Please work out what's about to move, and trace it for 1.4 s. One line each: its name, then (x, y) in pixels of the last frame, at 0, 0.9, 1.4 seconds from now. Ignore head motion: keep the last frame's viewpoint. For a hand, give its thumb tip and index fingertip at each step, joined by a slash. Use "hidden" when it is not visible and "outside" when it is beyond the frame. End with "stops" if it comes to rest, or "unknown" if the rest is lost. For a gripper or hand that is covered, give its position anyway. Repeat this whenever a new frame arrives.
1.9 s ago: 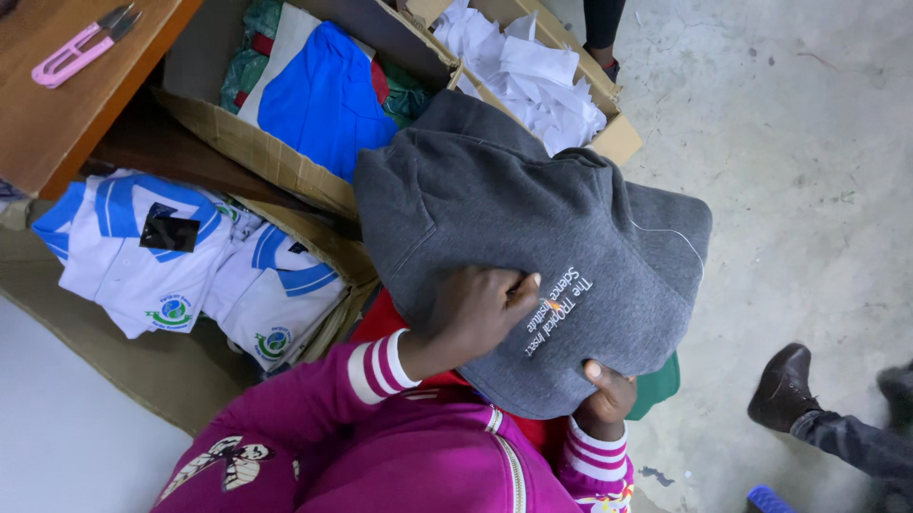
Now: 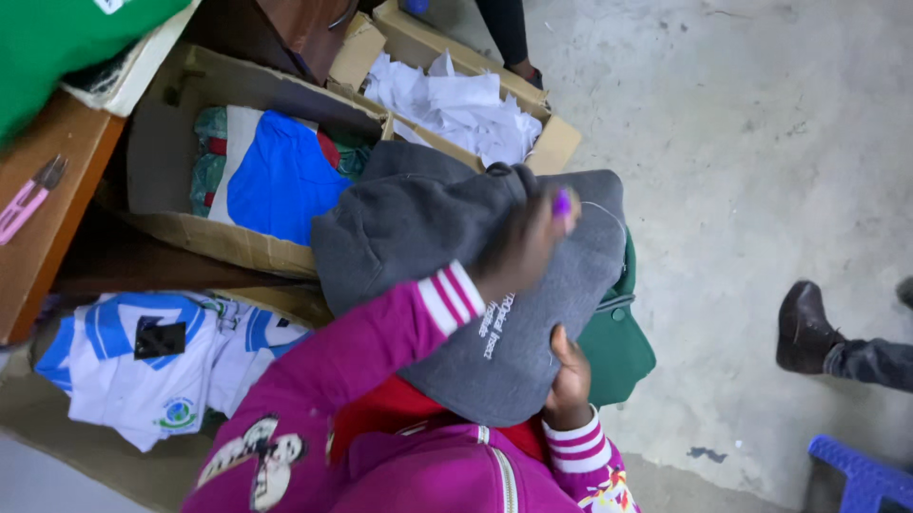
grey embroidered sweatshirt: (464, 264) (485, 270) (485, 272)
small purple lighter: (562, 205) (483, 327) (480, 336)
left hand: (572, 222)/(573, 199) (482, 320)/(470, 362) (478, 327)/(467, 363)
right hand: (566, 330)/(543, 316) (562, 370)/(561, 331) (556, 370)/(554, 329)

